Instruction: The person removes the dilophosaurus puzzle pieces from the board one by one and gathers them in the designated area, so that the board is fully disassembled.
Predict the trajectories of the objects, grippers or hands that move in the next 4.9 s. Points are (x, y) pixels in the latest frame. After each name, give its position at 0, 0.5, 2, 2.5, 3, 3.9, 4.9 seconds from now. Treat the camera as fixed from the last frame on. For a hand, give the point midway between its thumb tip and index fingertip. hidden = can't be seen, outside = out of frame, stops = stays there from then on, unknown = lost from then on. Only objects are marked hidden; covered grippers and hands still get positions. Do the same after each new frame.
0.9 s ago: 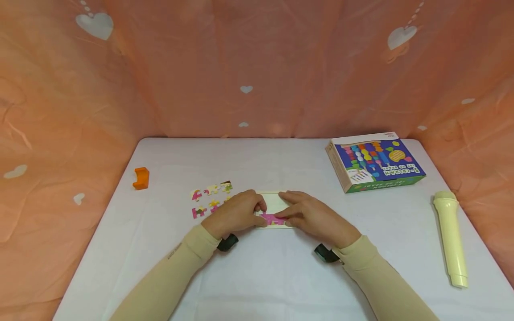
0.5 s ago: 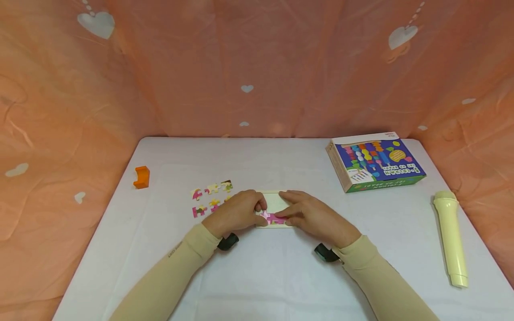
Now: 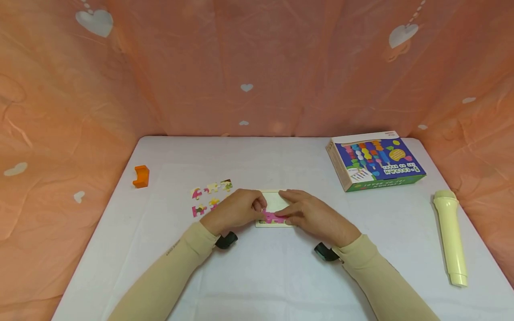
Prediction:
pink and green corner puzzle piece: (262, 218) (264, 218) (209, 224) stops
left hand: (263, 214) (262, 210) (204, 209) (266, 216) (273, 220) (273, 219) (273, 214)

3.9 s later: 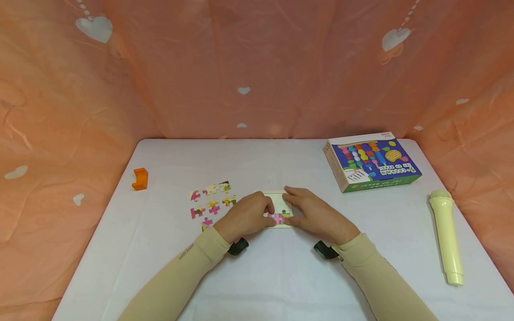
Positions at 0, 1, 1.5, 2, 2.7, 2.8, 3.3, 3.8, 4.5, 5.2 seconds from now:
pink edge puzzle piece: (277, 218) (276, 219) (233, 211) (226, 218) stops
green and pink corner puzzle piece: (287, 215) (287, 215) (287, 215) (287, 215) (287, 215) (287, 215) (286, 217) (286, 217) (285, 218) (249, 201)
left hand: (271, 220) (271, 215) (228, 209) (220, 216) (253, 206) (266, 210) (283, 217) (283, 216) (280, 211) (245, 196)

